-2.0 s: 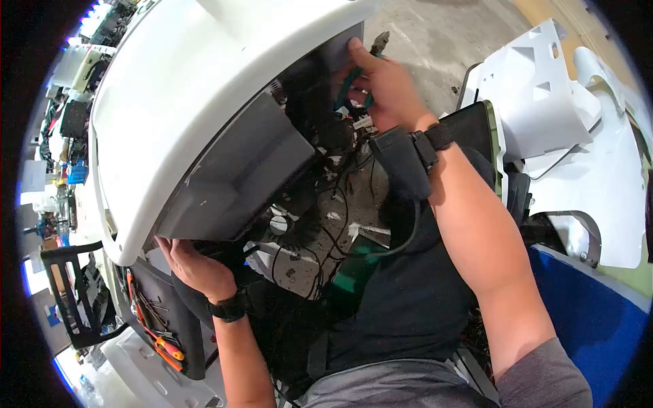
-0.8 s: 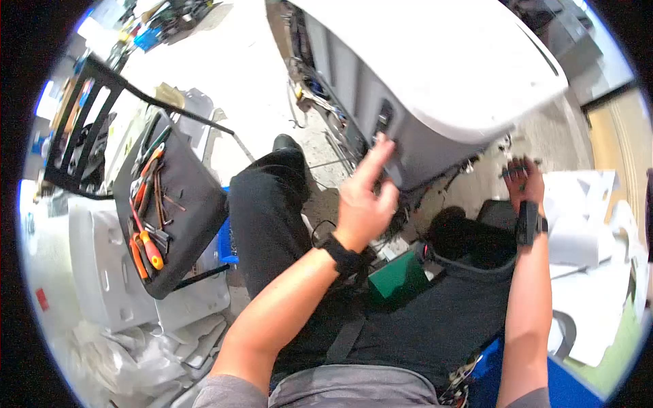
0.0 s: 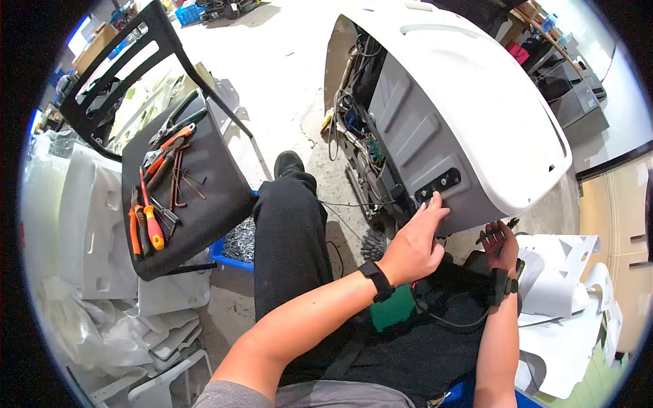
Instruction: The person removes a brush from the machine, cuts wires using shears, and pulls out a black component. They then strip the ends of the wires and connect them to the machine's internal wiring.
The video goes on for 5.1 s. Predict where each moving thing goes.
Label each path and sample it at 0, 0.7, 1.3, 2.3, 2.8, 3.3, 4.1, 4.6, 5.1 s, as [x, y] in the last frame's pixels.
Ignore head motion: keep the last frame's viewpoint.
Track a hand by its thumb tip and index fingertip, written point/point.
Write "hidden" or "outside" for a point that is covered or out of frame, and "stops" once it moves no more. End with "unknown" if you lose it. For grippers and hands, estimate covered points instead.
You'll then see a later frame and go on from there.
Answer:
green-handled cutting pliers: [497, 231] [495, 248] [502, 254] [502, 236] [506, 239] stops
flat black metal bracket: [438, 186] [438, 186] [438, 186] [438, 186] [499, 202] [492, 203] [499, 204] [496, 206] [492, 205]
left hand: [434, 242]/[446, 208] [430, 245]/[440, 223] [441, 206]/[420, 179] [444, 206]/[430, 169] [454, 218]/[453, 204] [444, 220]/[450, 206] [453, 222]/[453, 214] [449, 212]/[450, 209] [449, 209]/[448, 213]
right hand: [504, 224]/[498, 221] [506, 234]/[500, 234] [515, 240]/[503, 242] [514, 223]/[505, 223] [516, 230]/[503, 231] [511, 231]/[502, 230] stops

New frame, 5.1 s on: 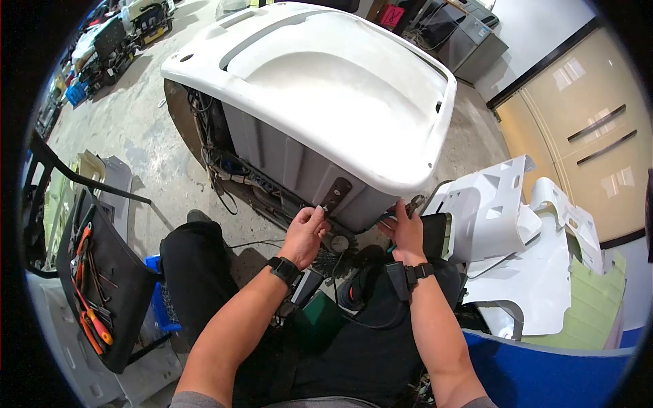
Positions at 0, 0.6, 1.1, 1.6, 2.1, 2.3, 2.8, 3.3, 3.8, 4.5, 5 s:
green-handled cutting pliers: [403, 210] [402, 211] [408, 200] [405, 212] [401, 224] [426, 214] [345, 255] [316, 248] [311, 250] [350, 226] [359, 204]
flat black metal bracket: [335, 196] [331, 204] [416, 270] [523, 350] hidden hidden hidden hidden hidden hidden hidden
left hand: [318, 208]/[319, 212] [310, 237]/[311, 239] [355, 268]/[343, 269] [476, 341]/[486, 331] [414, 269]/[416, 259] [358, 260]/[358, 250] [307, 222]/[319, 222] [311, 235]/[309, 242] [306, 231]/[308, 237] [235, 165]/[232, 156] [203, 116]/[205, 103]
right hand: [402, 201]/[393, 204] [403, 201]/[393, 208] [406, 199]/[391, 205] [417, 210]/[397, 216] [419, 208]/[400, 214] [439, 206]/[423, 206] [344, 244]/[339, 254] [309, 247]/[306, 255] [311, 258]/[298, 251] [335, 232]/[337, 226] [345, 215]/[347, 216]

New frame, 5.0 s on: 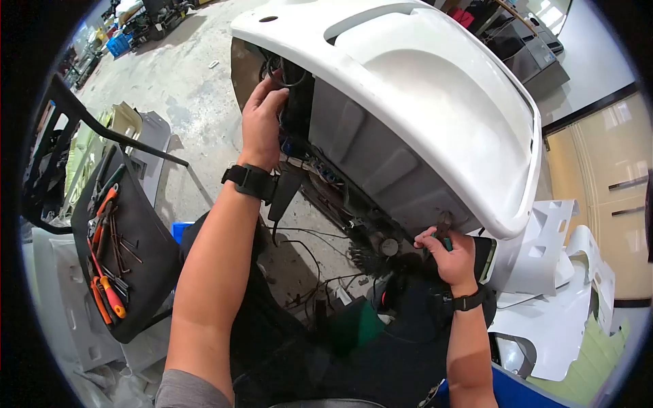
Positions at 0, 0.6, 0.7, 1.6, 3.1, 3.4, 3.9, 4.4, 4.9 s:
green-handled cutting pliers: [442, 231] [468, 228] [467, 229] [412, 244] [123, 244] stops
left hand: [283, 90]/[284, 75] [303, 95]/[304, 96] [305, 96]/[304, 98] [387, 222]/[385, 226] [125, 248]/[133, 249] [134, 246]/[132, 233] [298, 136]/[303, 129] [300, 127]/[306, 122] [300, 130]/[306, 125]
right hand: [424, 238]/[424, 238] [451, 228]/[450, 229] [451, 229]/[450, 229] [415, 236]/[405, 231] [380, 247]/[371, 246] [368, 239]/[361, 241] [348, 244]/[345, 246] [348, 235]/[345, 237] [354, 230]/[352, 231]

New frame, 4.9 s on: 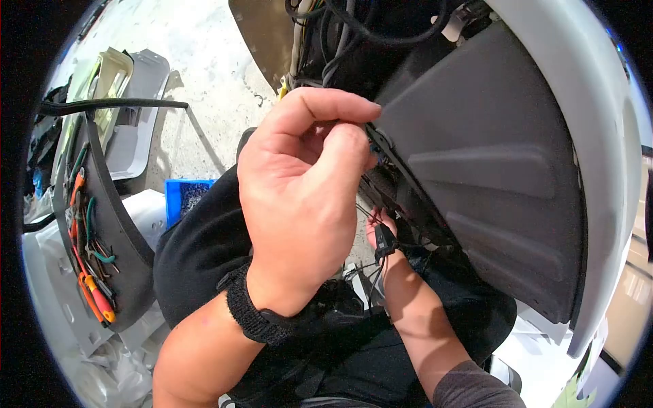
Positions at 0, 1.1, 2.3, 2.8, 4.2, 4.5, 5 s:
left hand: [354, 122]/[368, 109] [368, 129]/[380, 117] [306, 95]/[324, 77] [312, 94]/[329, 78] [332, 96]/[347, 83] stops

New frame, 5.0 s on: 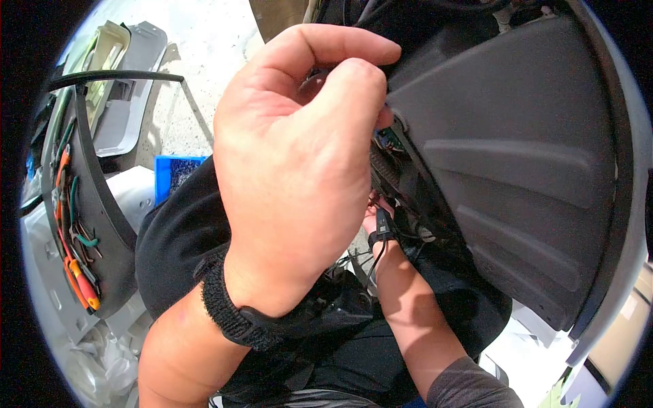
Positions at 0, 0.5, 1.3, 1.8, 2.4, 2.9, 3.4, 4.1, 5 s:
left hand: [372, 64]/[387, 53] [379, 67]/[393, 56] [433, 69]/[454, 56] [430, 72]/[453, 58] [427, 75]/[450, 60] [404, 76]/[427, 61] [375, 73]/[395, 56] [438, 75]/[460, 61] [427, 66]/[447, 55]

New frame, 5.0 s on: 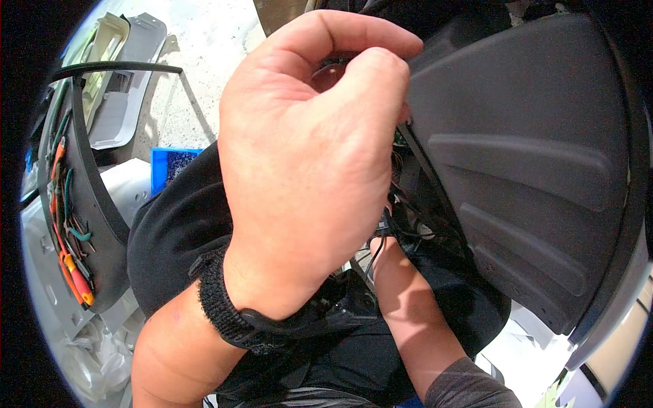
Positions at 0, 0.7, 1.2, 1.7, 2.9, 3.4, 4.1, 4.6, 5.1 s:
small metal screws: hidden hidden hidden hidden hidden outside [158, 266] hidden hidden
left hand: [444, 52]/[462, 43] [432, 53]/[451, 46] [380, 55]/[400, 46] [384, 44]/[401, 33] [381, 350]/[419, 323] [136, 405]/[143, 400] [151, 266]/[155, 259] [131, 336]/[122, 323] outside/[145, 292]
right hand: [376, 192]/[376, 190] [376, 195]/[377, 196] [375, 196]/[376, 194] [389, 225]/[389, 223] [412, 383]/[415, 361] [461, 300]/[452, 281] [414, 291]/[407, 278] [400, 269]/[392, 256] [363, 245]/[358, 244]

